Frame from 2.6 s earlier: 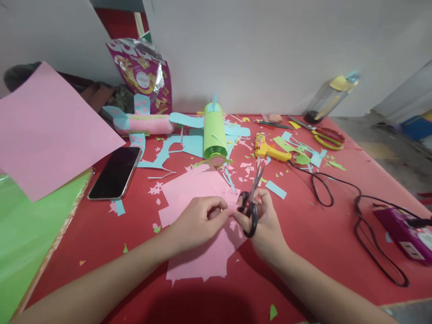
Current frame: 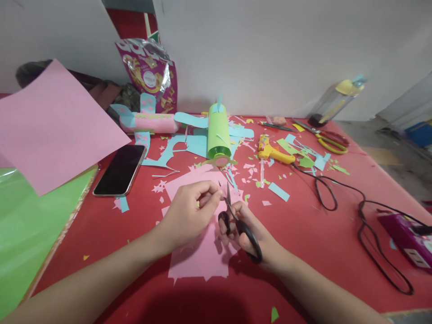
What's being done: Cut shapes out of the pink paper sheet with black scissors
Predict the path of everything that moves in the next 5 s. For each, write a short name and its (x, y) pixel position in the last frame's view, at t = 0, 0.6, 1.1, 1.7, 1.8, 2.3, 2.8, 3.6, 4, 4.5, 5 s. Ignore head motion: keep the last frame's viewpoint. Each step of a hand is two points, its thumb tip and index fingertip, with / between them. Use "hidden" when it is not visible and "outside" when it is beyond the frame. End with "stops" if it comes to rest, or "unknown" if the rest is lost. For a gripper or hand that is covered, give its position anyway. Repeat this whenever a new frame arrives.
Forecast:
left hand: (220, 192)/(218, 205) (218, 193)/(214, 208) (217, 192)/(210, 208) (218, 195)/(215, 209) (217, 195)/(213, 209) (221, 194)/(214, 209) (222, 192)/(214, 209) (220, 194)/(218, 209) (220, 195)/(215, 209) (219, 199)/(212, 214) (223, 198)/(216, 216)
right hand: (242, 237)/(235, 223) (242, 236)/(237, 225) (240, 237)/(236, 223) (238, 233)/(235, 221) (238, 234)/(235, 222) (241, 234)/(236, 222) (240, 233)/(236, 221) (239, 229)/(235, 222) (236, 230)/(235, 222) stops

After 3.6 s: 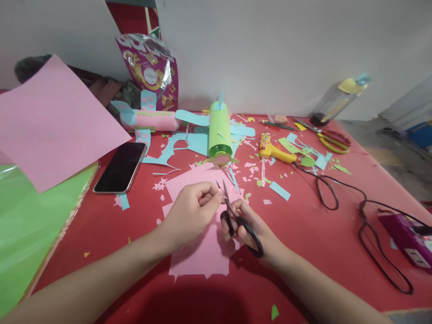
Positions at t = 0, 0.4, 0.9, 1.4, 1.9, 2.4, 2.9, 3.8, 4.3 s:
black scissors: (234, 219) (232, 219) (232, 220) (231, 222) (232, 225) stops
left hand: (222, 193)/(219, 207) (221, 193)/(216, 207) (221, 197)/(213, 212) (225, 197)/(217, 214) (225, 201)/(218, 220) (224, 203)/(217, 220) (224, 204)/(219, 221) (222, 203)/(218, 219) (227, 205)/(221, 220)
right hand: (240, 228)/(236, 221) (237, 229)/(236, 220) (236, 228)/(236, 221) (234, 228)/(232, 222) (236, 233)/(230, 228) (234, 234)/(229, 229) (232, 233)/(228, 229) (228, 234)/(231, 229) (237, 232)/(230, 227)

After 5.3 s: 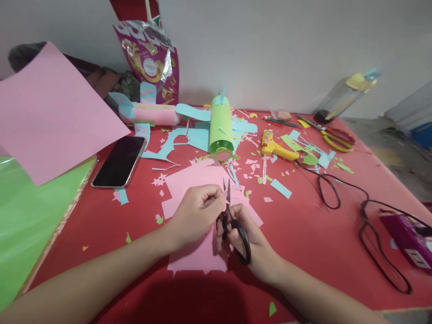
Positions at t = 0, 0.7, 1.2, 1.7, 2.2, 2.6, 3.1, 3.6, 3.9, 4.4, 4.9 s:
black scissors: (231, 221) (247, 204) (247, 207) (249, 205) (259, 201) (260, 200) (253, 204) (244, 207) (250, 204) (251, 202) (244, 205)
small pink paper cutout: (225, 199) (228, 213) (228, 221) (229, 217) (235, 211) (238, 208) (228, 203) (229, 219) (229, 216) (232, 212) (225, 193)
left hand: (221, 199)/(214, 211) (223, 212)/(210, 216) (225, 221)/(213, 228) (222, 216)/(215, 227) (236, 211)/(233, 224) (238, 208)/(236, 222) (227, 201)/(218, 214) (229, 220)/(220, 236) (224, 214)/(216, 227) (229, 212)/(222, 225) (222, 190)/(217, 204)
right hand: (233, 228)/(233, 225) (237, 214)/(246, 211) (228, 224)/(246, 209) (231, 219)/(249, 208) (237, 208)/(256, 202) (240, 207)/(258, 203) (235, 211)/(253, 206) (227, 221)/(248, 208) (232, 214)/(252, 207) (234, 211)/(253, 204) (229, 214)/(246, 208)

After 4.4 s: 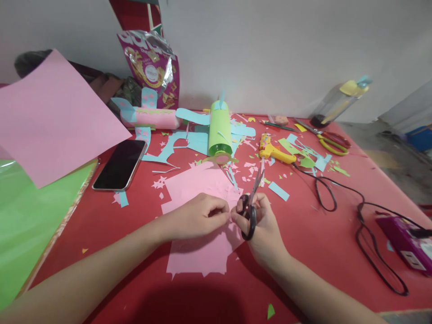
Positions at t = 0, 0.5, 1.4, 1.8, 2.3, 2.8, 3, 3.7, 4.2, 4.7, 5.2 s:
black scissors: (249, 204) (242, 207) (231, 221) (230, 221) (231, 220) (229, 219) (229, 218) (229, 217) (231, 218) (230, 220) (229, 223)
small pink paper cutout: (230, 214) (223, 195) (221, 191) (222, 191) (221, 192) (220, 191) (220, 191) (221, 191) (223, 194) (222, 197) (222, 199)
left hand: (227, 214)/(221, 227) (221, 193)/(215, 207) (218, 190)/(215, 204) (219, 191)/(214, 205) (219, 190)/(216, 204) (218, 189)/(213, 203) (219, 189)/(213, 204) (220, 190)/(214, 205) (221, 192)/(219, 206) (217, 198)/(213, 212) (220, 200)/(215, 215)
right hand: (233, 213)/(251, 206) (227, 216)/(245, 210) (236, 237)/(232, 225) (238, 236)/(233, 224) (238, 233)/(234, 223) (233, 229)/(234, 223) (233, 228)/(233, 222) (233, 229)/(233, 222) (235, 227)/(234, 220) (231, 226)/(231, 222) (231, 229)/(230, 225)

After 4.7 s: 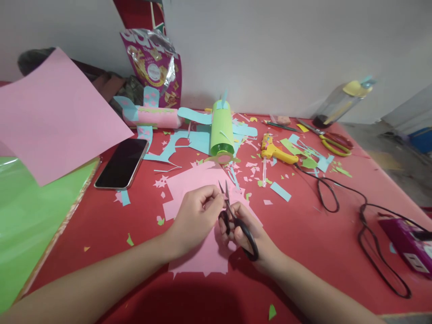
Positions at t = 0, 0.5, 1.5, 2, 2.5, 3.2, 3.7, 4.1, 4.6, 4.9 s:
black scissors: (232, 221) (231, 223) (231, 224) (229, 223) (228, 222) (256, 201) (250, 204) (243, 208) stops
small pink paper cutout: (224, 197) (224, 198) (225, 200) (225, 200) (224, 199) (231, 208) (229, 215) (226, 219) (224, 218) (223, 216)
left hand: (219, 197)/(215, 212) (222, 200)/(218, 214) (223, 199)/(221, 217) (222, 200)/(220, 217) (220, 198)/(217, 216) (227, 206)/(226, 220) (220, 212)/(224, 221) (220, 216)/(221, 226) (219, 215)/(219, 222) (219, 214)/(218, 219)
right hand: (233, 226)/(233, 222) (234, 229)/(232, 225) (229, 226)/(229, 225) (228, 226)/(229, 225) (226, 228)/(230, 228) (238, 208)/(255, 202) (233, 213)/(252, 204) (227, 220)/(245, 207) (227, 218)/(247, 206) (227, 217)/(248, 205)

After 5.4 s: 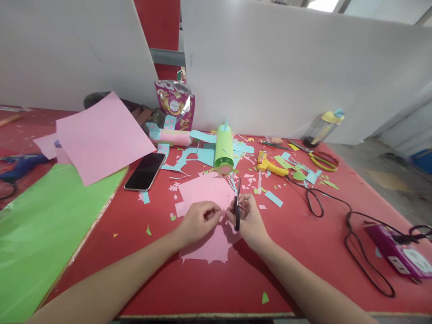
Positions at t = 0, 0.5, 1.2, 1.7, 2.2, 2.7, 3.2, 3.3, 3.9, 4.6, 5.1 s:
black scissors: (238, 206) (237, 207) (236, 209) (236, 210) (237, 210) (240, 209) (239, 209) (240, 208) (244, 206) (244, 205) (246, 203)
small pink paper cutout: (223, 213) (225, 215) (224, 216) (224, 216) (225, 217) (228, 215) (227, 216) (227, 215) (230, 211) stops
left hand: (220, 212)/(221, 220) (185, 181)/(186, 188) (162, 171)/(151, 166) (162, 166)/(146, 160) (162, 165)/(148, 162) (206, 192)/(205, 182) (222, 223)/(224, 206) (222, 220)/(224, 208) (226, 239)/(231, 217) (224, 243)/(230, 213) (227, 224)/(229, 212)
right hand: (224, 214)/(240, 204) (225, 214)/(239, 205) (224, 215)/(237, 206) (226, 217)/(238, 208) (228, 217)/(239, 207) (227, 216)/(242, 207) (225, 217)/(242, 207) (225, 217)/(242, 207) (228, 214)/(245, 206) (230, 210)/(246, 206) (230, 208)/(247, 203)

